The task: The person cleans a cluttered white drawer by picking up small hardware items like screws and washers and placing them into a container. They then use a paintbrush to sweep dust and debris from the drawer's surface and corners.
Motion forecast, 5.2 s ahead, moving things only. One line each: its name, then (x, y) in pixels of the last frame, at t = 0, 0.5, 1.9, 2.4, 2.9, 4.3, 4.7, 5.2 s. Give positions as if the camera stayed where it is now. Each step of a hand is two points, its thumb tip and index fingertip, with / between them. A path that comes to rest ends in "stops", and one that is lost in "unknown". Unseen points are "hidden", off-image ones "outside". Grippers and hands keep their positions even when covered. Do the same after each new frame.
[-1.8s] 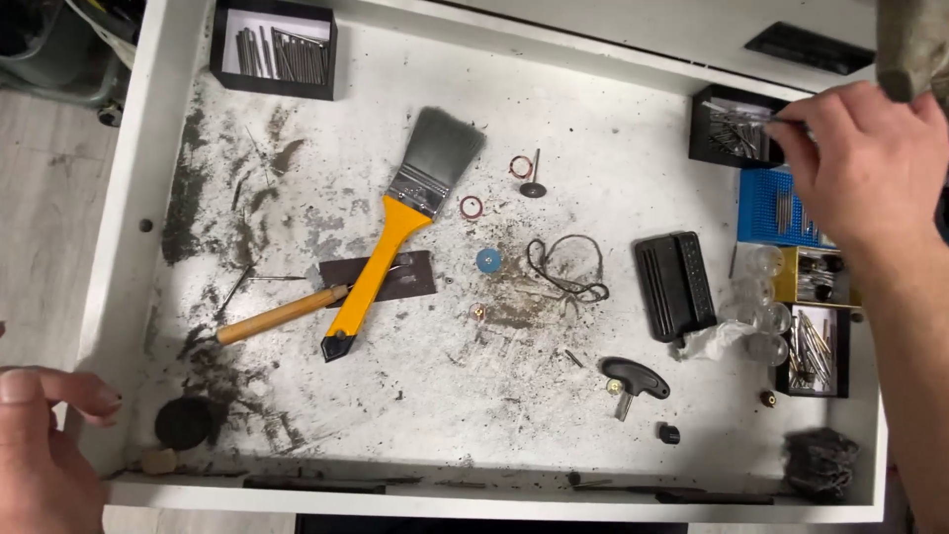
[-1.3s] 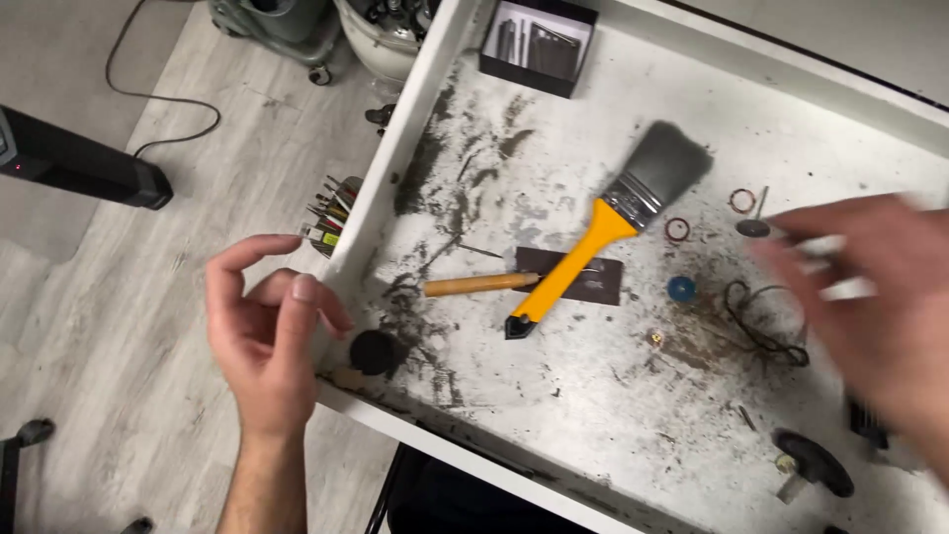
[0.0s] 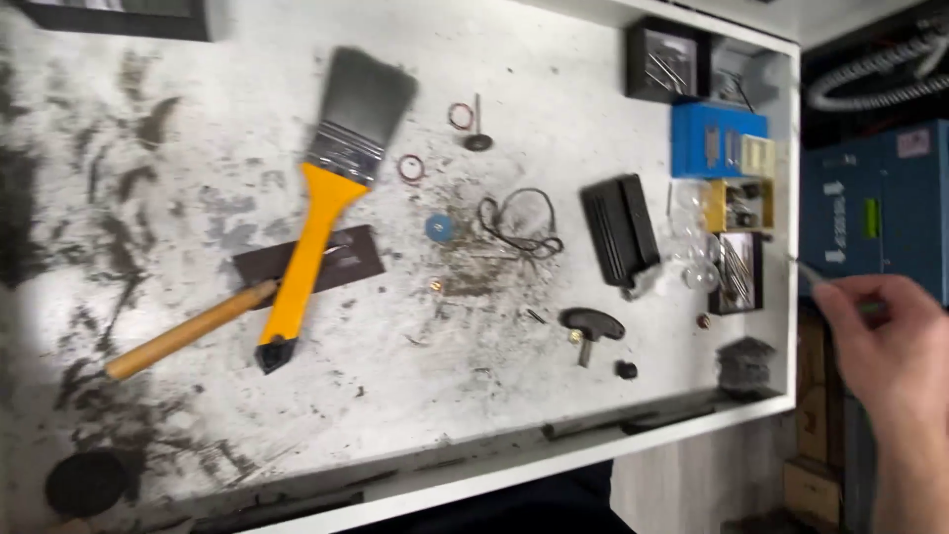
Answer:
metal tweezers: (824, 282) (615, 227) (467, 182) (810, 294) (763, 203) (539, 160) (810, 332) (812, 333)
right hand: (833, 283)/(845, 292) (603, 217)/(616, 202) (451, 214)/(456, 202) (823, 300)/(833, 302) (747, 212)/(751, 207) (547, 172)/(558, 163) (817, 337)/(828, 331) (803, 336)/(807, 326)

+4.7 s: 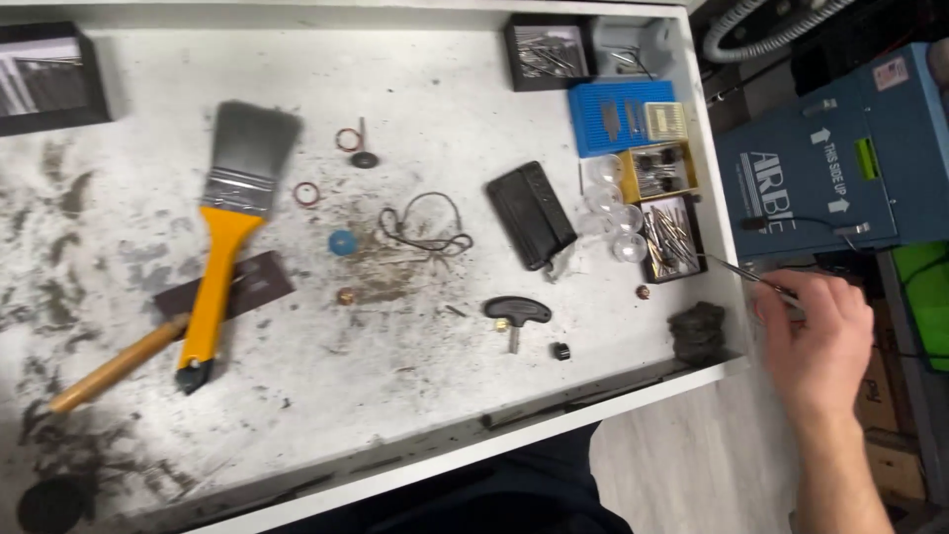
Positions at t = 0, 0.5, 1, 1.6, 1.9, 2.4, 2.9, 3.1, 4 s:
metal tweezers: (759, 282) (763, 283) (762, 287) (761, 292) (758, 295) (759, 290) (620, 200) (613, 204) (701, 272)
black T-handle key: (517, 313) (517, 313) (517, 313) (517, 313) (525, 310) (613, 320) stops
right hand: (768, 286)/(777, 278) (754, 287)/(758, 277) unknown

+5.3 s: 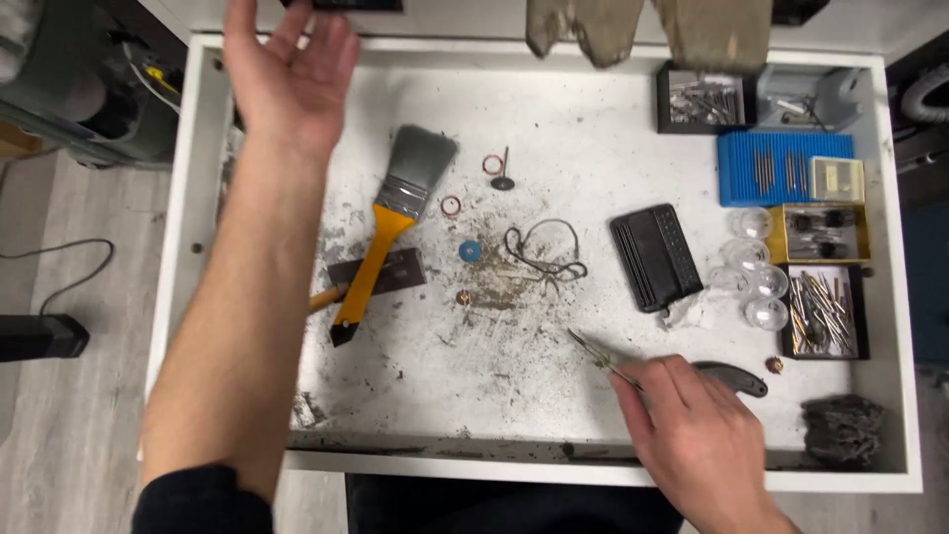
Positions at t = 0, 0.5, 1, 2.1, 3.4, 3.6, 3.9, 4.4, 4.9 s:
metal tweezers: (611, 365) (728, 380) (913, 357) (582, 214) (811, 239) outside (926, 38) (872, 99) (837, 113)
white drawer with two black handles: (512, 18) (501, 7) (535, 84) (544, 146) (518, 158) (512, 184) (482, 242) (496, 270) (493, 269)
short dark bit: (574, 335) (670, 325) hidden hidden hidden hidden hidden hidden hidden
left hand: outside outside (200, 45)/(294, 78) (200, 127)/(293, 143) (216, 138)/(290, 159) (215, 163)/(297, 175) (214, 217)/(278, 227) (221, 268)/(266, 241) (216, 256)/(273, 234)
right hand: (617, 376)/(629, 374) (717, 389)/(736, 380) (896, 348)/(907, 338) (573, 231)/(594, 213) (765, 254)/(783, 236) outside (930, 48)/outside (845, 110)/(867, 119) (839, 119)/(860, 114)

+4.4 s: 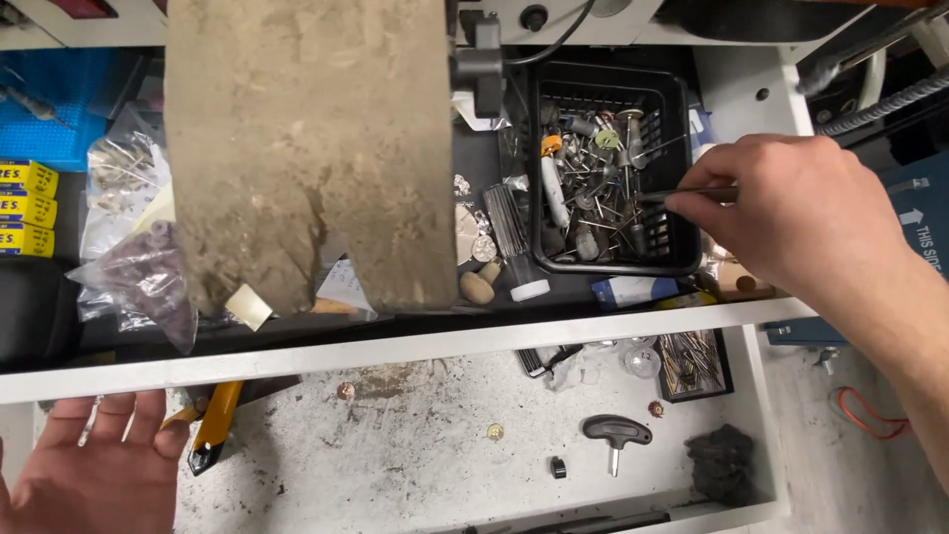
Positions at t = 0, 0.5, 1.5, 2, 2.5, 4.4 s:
metal tweezers: (694, 194) (671, 201) (903, 281) (866, 268) (835, 257) outside
white drawer with two black handles: (393, 353) (382, 354) (389, 137) (320, 228) (398, 385) hidden
left hand: (2, 468)/(88, 394) outside/(89, 393) outside/(88, 138) outside/(67, 234) (67, 428)/(148, 405) unknown
right hand: (673, 205)/(694, 210) (672, 208)/(690, 201) (879, 282)/(887, 264) unknown

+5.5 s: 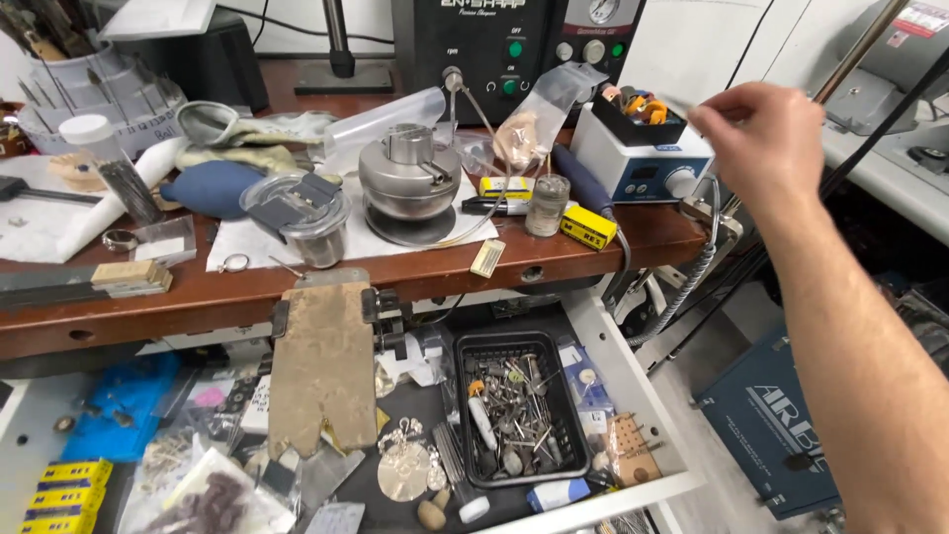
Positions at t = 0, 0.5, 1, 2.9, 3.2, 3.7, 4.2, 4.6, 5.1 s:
metal tweezers: (685, 108) hidden hidden hidden hidden hidden hidden outside outside
black box of steel burs: hidden hidden (172, 435) (172, 435) (172, 435) (172, 435) (162, 435) (187, 436) (411, 380)
white drawer with two black handles: hidden (354, 414) (350, 348) stops

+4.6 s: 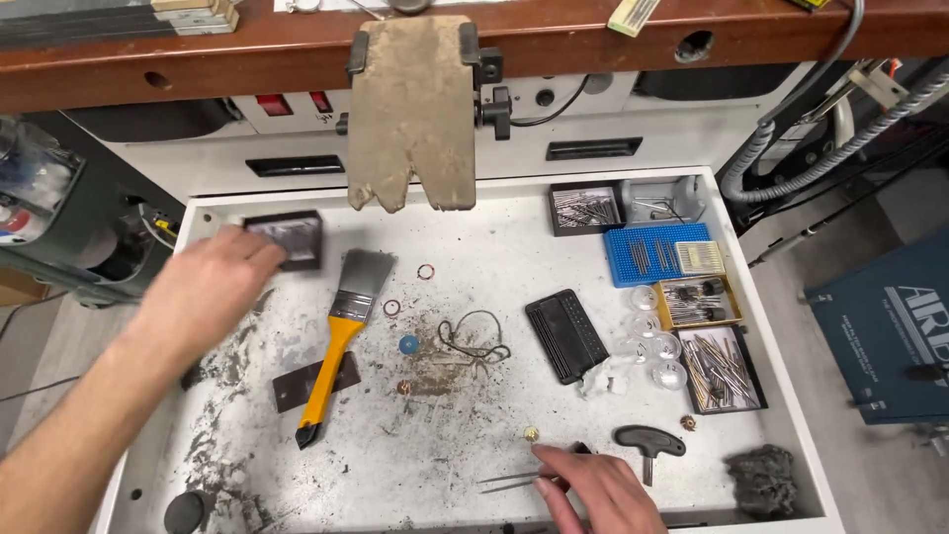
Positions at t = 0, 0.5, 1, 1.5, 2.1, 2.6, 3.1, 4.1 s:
metal tweezers: (522, 479) (517, 476) (523, 477) (541, 474) stops
yellow-handled paintbrush: (342, 335) (342, 335) (342, 335) (342, 335) (342, 335) (342, 335) (345, 334) (513, 393)
black box of steel burs: (285, 240) (497, 220) (518, 211) stops
flat black bit holder: (566, 335) (566, 335) (566, 335) (577, 332) (589, 276) stops
crumpled white tissue: (609, 380) (609, 380) (609, 380) (613, 381) (630, 418) (633, 408) (636, 394) (636, 394)
left hand: (245, 277)/(274, 257) (477, 254)/(499, 247) (527, 257)/(535, 231) (515, 342)/(544, 338) (531, 275)/(551, 271) (477, 286)/(516, 257) (331, 404)/(297, 404) (468, 459)/(460, 480)
right hand: (540, 476)/(539, 450) (543, 483)/(545, 443) (557, 478)/(560, 447) (625, 405)/(616, 368) (645, 431)/(638, 415) (671, 440)/(642, 410) (587, 443)/(579, 405) (711, 433)/(711, 393)

